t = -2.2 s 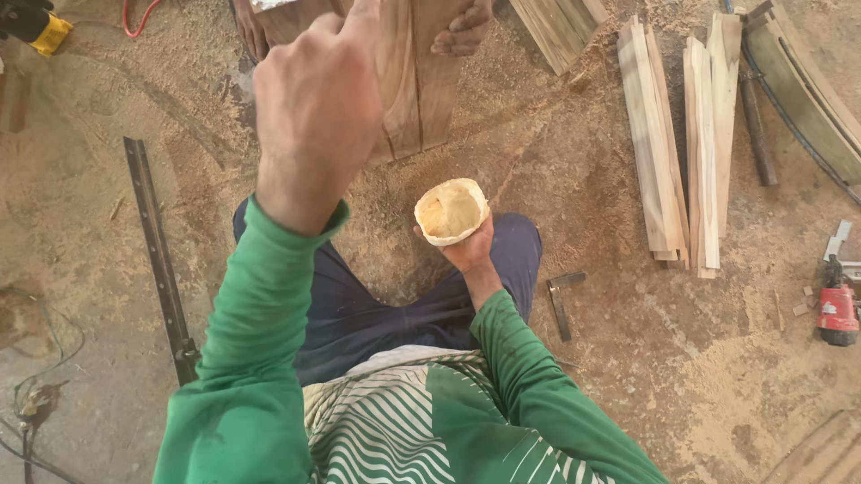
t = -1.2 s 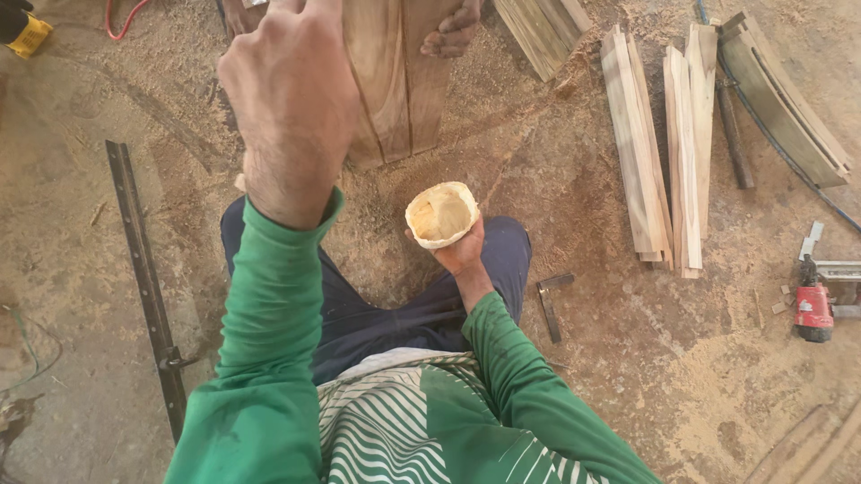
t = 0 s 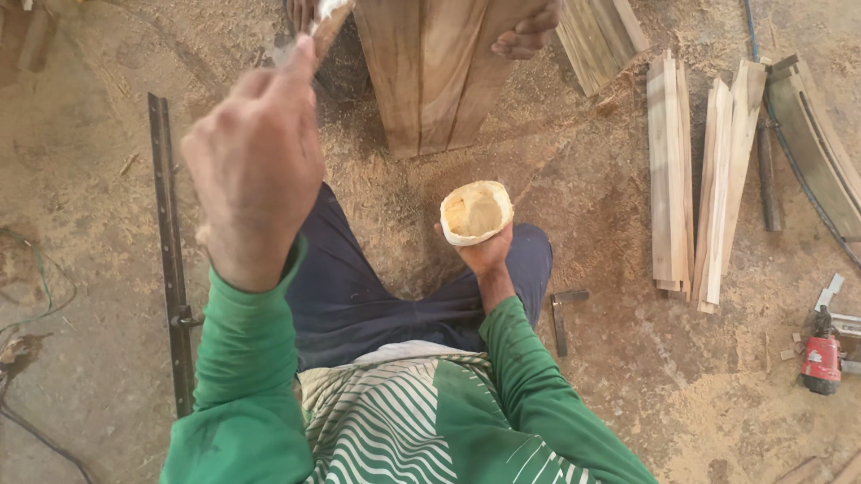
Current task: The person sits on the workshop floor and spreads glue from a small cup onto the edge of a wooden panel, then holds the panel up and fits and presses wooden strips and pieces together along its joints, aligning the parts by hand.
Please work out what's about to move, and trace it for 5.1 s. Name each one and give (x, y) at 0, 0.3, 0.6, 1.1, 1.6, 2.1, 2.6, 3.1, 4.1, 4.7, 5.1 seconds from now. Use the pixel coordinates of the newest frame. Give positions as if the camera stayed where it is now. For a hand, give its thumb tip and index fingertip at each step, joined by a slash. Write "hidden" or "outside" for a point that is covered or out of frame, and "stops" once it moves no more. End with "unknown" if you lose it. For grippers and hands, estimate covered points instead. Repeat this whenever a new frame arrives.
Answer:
small white glue cup: (476, 214) (477, 213) (475, 213) (465, 214) (469, 214) (453, 216) (438, 226) (418, 222) (639, 366) (620, 376) (620, 376)
wooden glue stick: (307, 56) (282, 60) (305, 59) (375, 76) (433, 53) (359, 206) (366, 217) (368, 222) (674, 373) (665, 372) (665, 372)
left hand: (303, 83)/(289, 49) (278, 83)/(259, 45) (301, 102)/(293, 59) (373, 118)/(374, 66) (443, 102)/(442, 42) (377, 215)/(385, 205) (440, 258)/(421, 185) (418, 241)/(421, 179) (430, 228)/(420, 180) (415, 205)/(382, 155) (411, 119)/(339, 57)
right hand: (510, 206)/(476, 187) (511, 206)/(477, 187) (509, 206)/(477, 188) (500, 206)/(469, 187) (498, 204)/(470, 185) (491, 207)/(459, 195) (456, 205)/(430, 204) (421, 225)/(425, 194) (633, 354)/(658, 385) (582, 374)/(599, 406) (561, 363)/(585, 377)

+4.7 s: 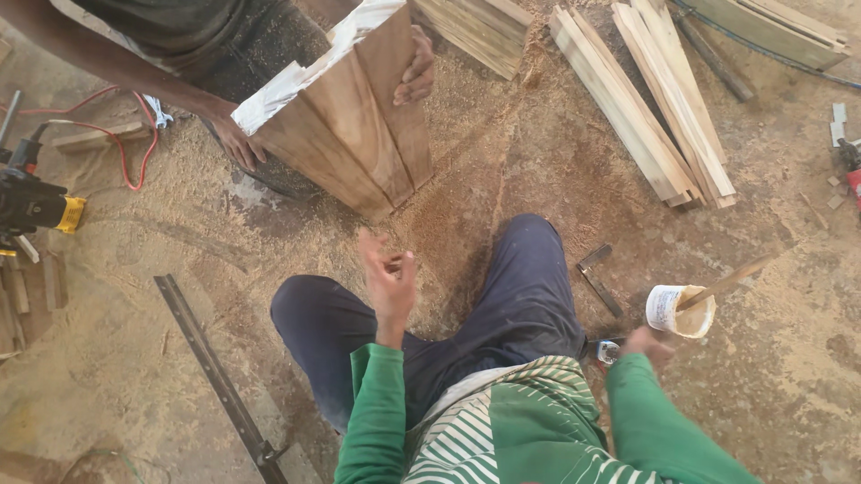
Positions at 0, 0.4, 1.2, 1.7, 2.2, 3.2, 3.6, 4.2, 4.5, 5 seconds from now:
notched wooden panel: (350, 124) (350, 124) (350, 137) (335, 151) (343, 166) (336, 163) (311, 161) (331, 162) (331, 159) (320, 161)
left hand: (409, 255)/(359, 229) (366, 188)/(283, 174) (350, 162)/(314, 154) (336, 183)/(308, 175) (345, 191)/(314, 180) (342, 191)/(314, 181) (333, 190)/(294, 189) (317, 198)/(272, 185) (316, 202)/(271, 188) (338, 190)/(293, 196)
right hand: (646, 323)/(681, 345) (620, 323)/(650, 325) (522, 236)/(523, 221) (492, 203)/(493, 189) (367, 123)/(371, 86) (371, 118)/(383, 88) (352, 108)/(357, 94) (330, 110)/(349, 55) (328, 111)/(352, 53) (362, 105)/(368, 83)

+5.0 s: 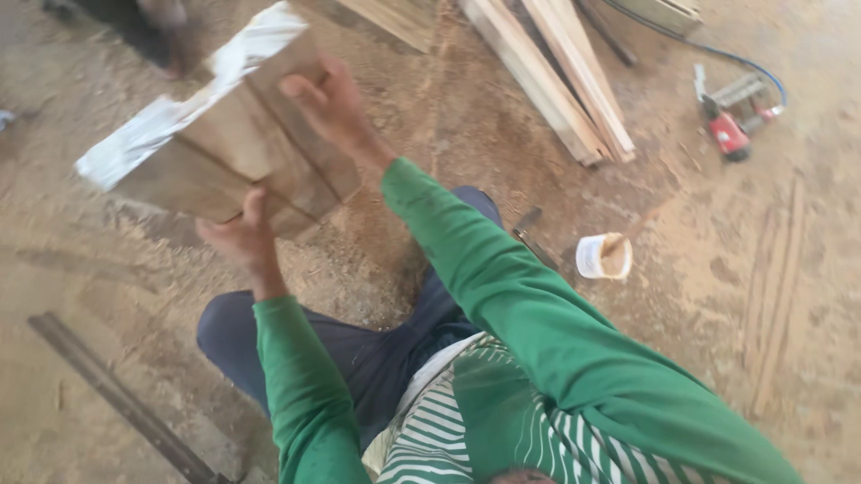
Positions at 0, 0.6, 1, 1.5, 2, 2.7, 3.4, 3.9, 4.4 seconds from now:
notched wooden panel: (235, 148) (280, 137) (273, 145) (266, 144) (262, 145) stops
left hand: (260, 182)/(204, 195) (273, 170)/(228, 165) (267, 170)/(229, 167) stops
right hand: (278, 78)/(280, 53) (317, 75)/(300, 47) (309, 74)/(301, 58) (302, 73)/(295, 49) (300, 74)/(297, 69) (302, 75)/(302, 71) (303, 74)/(296, 64) (300, 71)/(298, 67) (294, 70)/(292, 66)

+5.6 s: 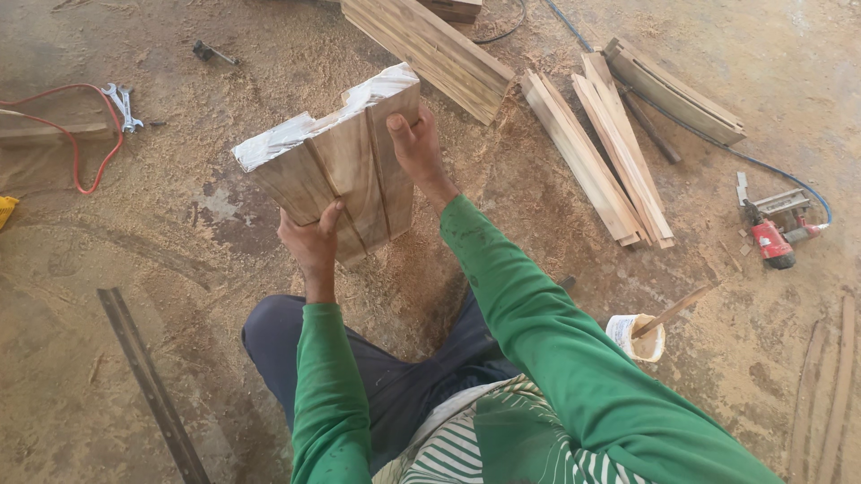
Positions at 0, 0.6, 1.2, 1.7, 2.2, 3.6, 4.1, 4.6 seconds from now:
notched wooden panel: (344, 172) (344, 173) (364, 165) (378, 140) (379, 148) (363, 166) (358, 165) (313, 162)
left hand: (342, 198)/(308, 194) (342, 197)/(309, 193) (346, 203)/(316, 193) (354, 196)/(330, 188) (352, 197)/(325, 189) (347, 201)/(324, 192) (341, 199)/(318, 190) (322, 202)/(300, 197)
right hand: (391, 120)/(385, 114) (393, 120)/(387, 115) (406, 110)/(409, 98) (427, 86)/(428, 70) (421, 92)/(438, 71) (402, 107)/(395, 107) (396, 100)/(421, 91) (362, 109)/(359, 105)

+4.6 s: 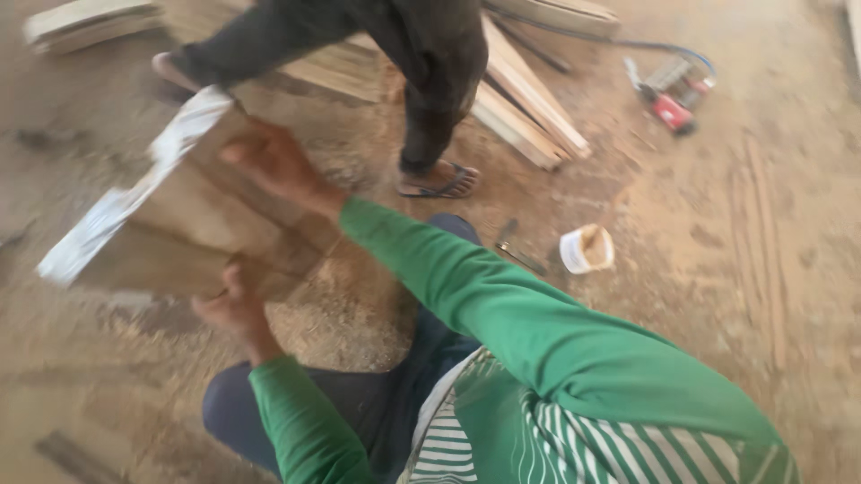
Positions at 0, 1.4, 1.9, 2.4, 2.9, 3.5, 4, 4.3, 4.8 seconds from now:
notched wooden panel: (195, 222) (211, 226) (218, 230) (210, 226) (208, 220) (214, 218) (246, 207) (251, 201) (250, 208)
left hand: (230, 256)/(206, 259) (215, 276)/(171, 289) (212, 272)/(173, 282) (219, 267)/(179, 280) (228, 272)/(200, 269) (227, 268)/(195, 274) (252, 253)/(226, 259) (253, 248)/(224, 247) (250, 248)/(225, 247)
right hand: (214, 151)/(213, 145) (191, 157)/(193, 99) (185, 156)/(190, 96) (194, 158)/(200, 100) (209, 154)/(204, 119) (208, 150)/(204, 120) (251, 132)/(273, 98) (268, 135)/(256, 117) (265, 135)/(264, 128)

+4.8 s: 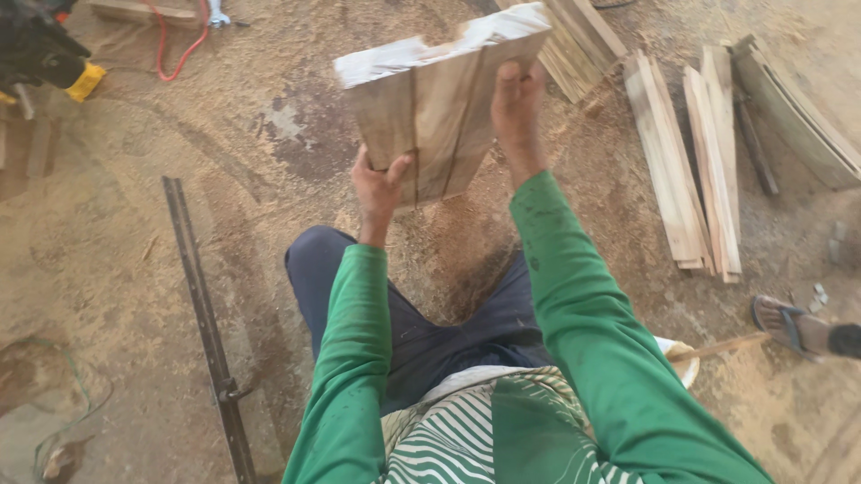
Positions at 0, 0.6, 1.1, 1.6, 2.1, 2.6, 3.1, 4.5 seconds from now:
notched wooden panel: (437, 118) (428, 119) (425, 122) (422, 120) (400, 101) (401, 100) (401, 98) (451, 112)
left hand: (412, 150)/(391, 135) (412, 153)/(385, 140) (410, 153)/(386, 143) (412, 150)/(387, 138) (402, 145)/(355, 126) (391, 158)/(371, 144) (391, 159)/(375, 145) (416, 154)/(394, 138)
right hand: (506, 69)/(496, 62) (499, 74)/(485, 66) (497, 71)/(486, 78) (495, 68)/(486, 70) (464, 54)/(464, 46) (464, 58)/(464, 35) (462, 61)/(460, 41) (517, 43)/(543, 33)

